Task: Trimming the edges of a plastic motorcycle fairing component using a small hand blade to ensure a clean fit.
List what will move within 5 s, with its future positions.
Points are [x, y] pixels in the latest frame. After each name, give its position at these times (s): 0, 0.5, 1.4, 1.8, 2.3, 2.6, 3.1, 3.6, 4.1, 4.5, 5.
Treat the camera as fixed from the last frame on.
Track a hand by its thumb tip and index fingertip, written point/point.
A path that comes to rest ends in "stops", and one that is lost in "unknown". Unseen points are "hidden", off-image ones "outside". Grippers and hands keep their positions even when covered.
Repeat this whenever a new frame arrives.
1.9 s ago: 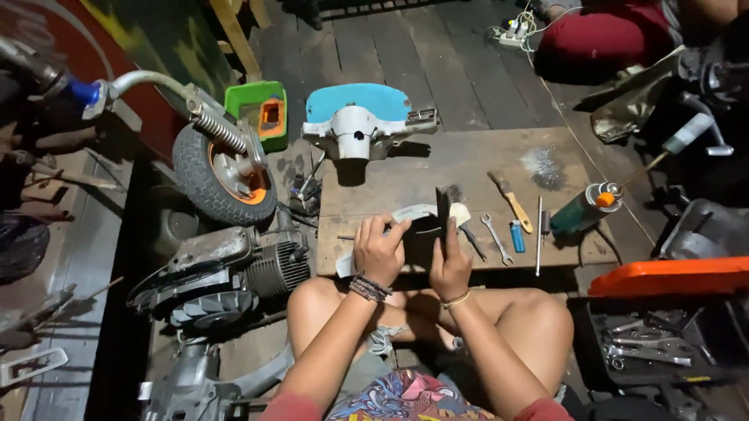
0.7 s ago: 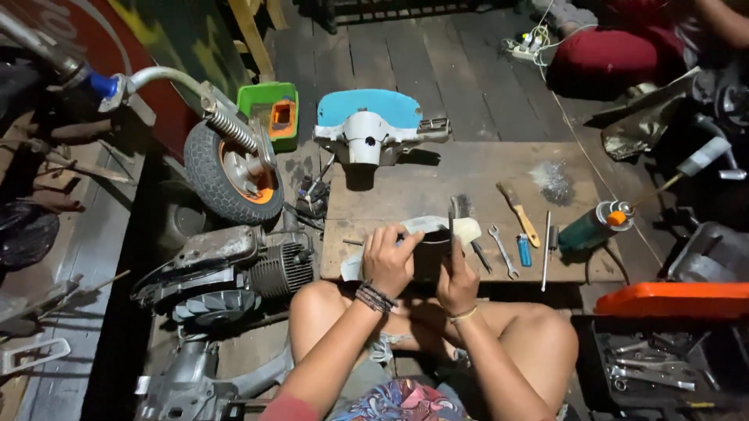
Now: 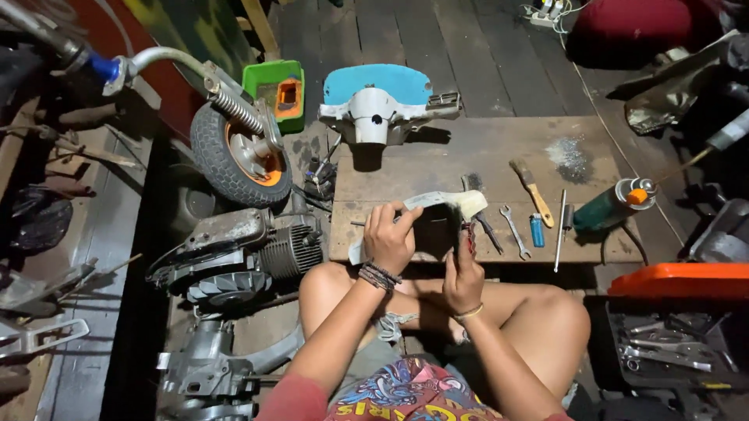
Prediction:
dark flat hand blade: [455, 232] [455, 235] [442, 231] [438, 226] [437, 228] [447, 217] [444, 214] [437, 210] [436, 211] [447, 233] [444, 238]
right hand: [453, 258]/[463, 235] [449, 264]/[459, 241] [442, 261]/[450, 237] [438, 252]/[446, 230] [437, 257]/[445, 235] [443, 246]/[454, 223] [439, 244]/[450, 222] [434, 242]/[445, 218] [434, 242]/[444, 217] [444, 260]/[455, 238] [443, 269]/[452, 246]

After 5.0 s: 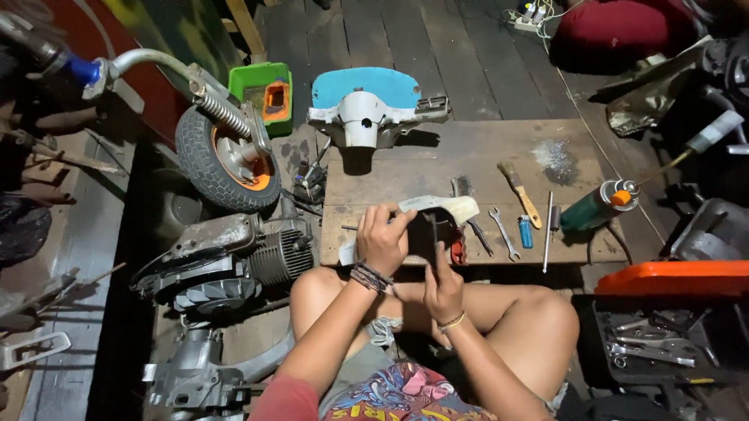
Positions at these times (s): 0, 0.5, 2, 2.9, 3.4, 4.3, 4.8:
dark flat hand blade: [432, 239] [431, 233] [424, 236] [421, 230] [422, 227] [424, 225] [429, 241]
left hand: [402, 217]/[414, 213] [401, 216]/[412, 214] [406, 214]/[406, 212] [404, 216]/[407, 224] [407, 221]/[409, 231] [407, 223]/[410, 231] [413, 226]/[416, 236]
right hand: [431, 270]/[439, 247] [431, 266]/[438, 242] [426, 268]/[431, 243] [421, 262]/[429, 237] [424, 257]/[431, 232] [425, 256]/[433, 232] [428, 271]/[438, 248]

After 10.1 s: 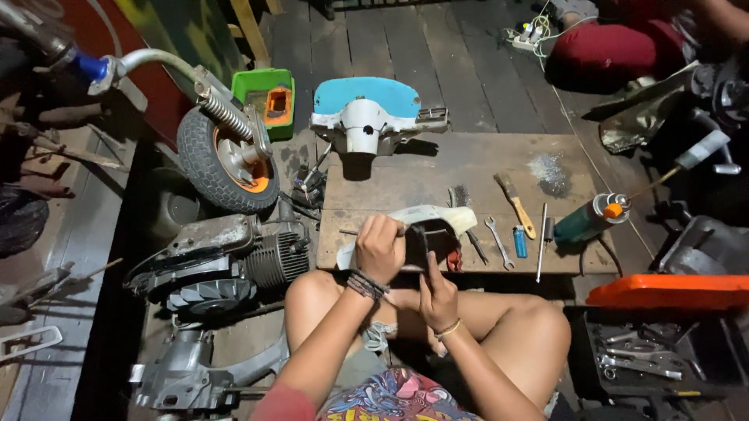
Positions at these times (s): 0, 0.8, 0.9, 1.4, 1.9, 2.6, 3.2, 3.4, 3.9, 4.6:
dark flat hand blade: [420, 249] [449, 200] [453, 195] [454, 186] [418, 222] [417, 220] [428, 231] [433, 245] [417, 242] [417, 235]
left hand: [396, 227]/[401, 234] [406, 225]/[410, 234] [407, 225]/[412, 233] [408, 224]/[403, 221] [403, 219]/[394, 223] [400, 220]/[392, 223] [416, 228]/[407, 231] [414, 223]/[406, 227] [400, 222]/[392, 225] [399, 223]/[390, 226]
right hand: [424, 279]/[430, 255] [438, 229]/[453, 206] [439, 225]/[454, 199] [448, 219]/[460, 195] [419, 256]/[426, 228] [417, 256]/[424, 229] [428, 266]/[438, 240] [434, 278]/[439, 251] [419, 277]/[425, 248] [416, 268]/[425, 243]

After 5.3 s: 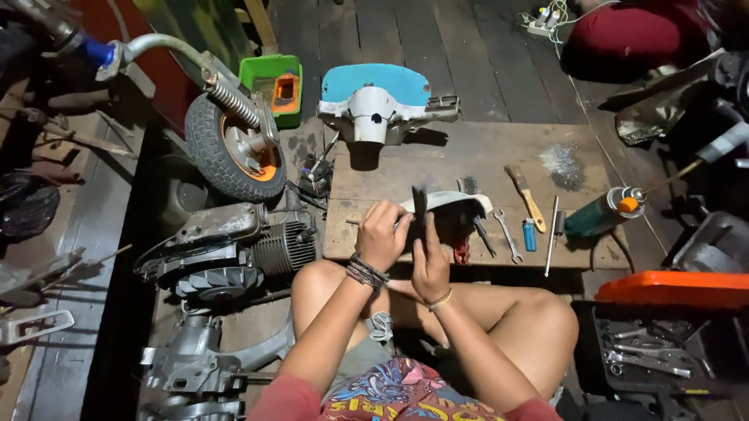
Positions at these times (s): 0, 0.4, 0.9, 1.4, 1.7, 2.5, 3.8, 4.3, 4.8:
dark flat hand blade: [420, 210] [440, 219] [434, 223] [434, 228] [421, 236] [438, 224] [436, 204] [423, 211] [427, 211]
right hand: [420, 246]/[428, 221] [437, 254]/[452, 222] [433, 256]/[448, 231] [433, 259]/[448, 235] [427, 265]/[433, 242] [437, 255]/[452, 231] [433, 235]/[429, 212] [421, 239]/[416, 240] [428, 238]/[418, 238]

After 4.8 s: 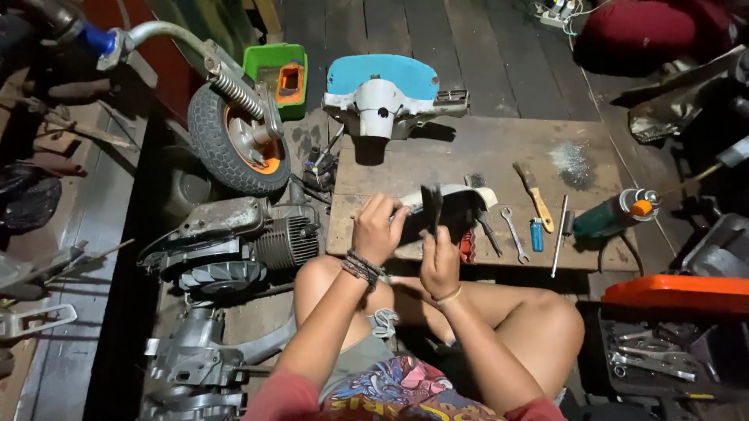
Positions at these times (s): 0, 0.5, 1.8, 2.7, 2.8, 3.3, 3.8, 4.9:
dark flat hand blade: [431, 209] [430, 219] [421, 209] [424, 226] [429, 218] [425, 228] [425, 229] [431, 225]
right hand: [431, 237]/[421, 237] [427, 244]/[421, 246] [420, 235]/[417, 238] [423, 253]/[419, 254] [427, 243]/[420, 242] [425, 254]/[417, 253] [421, 252]/[417, 254] [434, 253]/[420, 254]

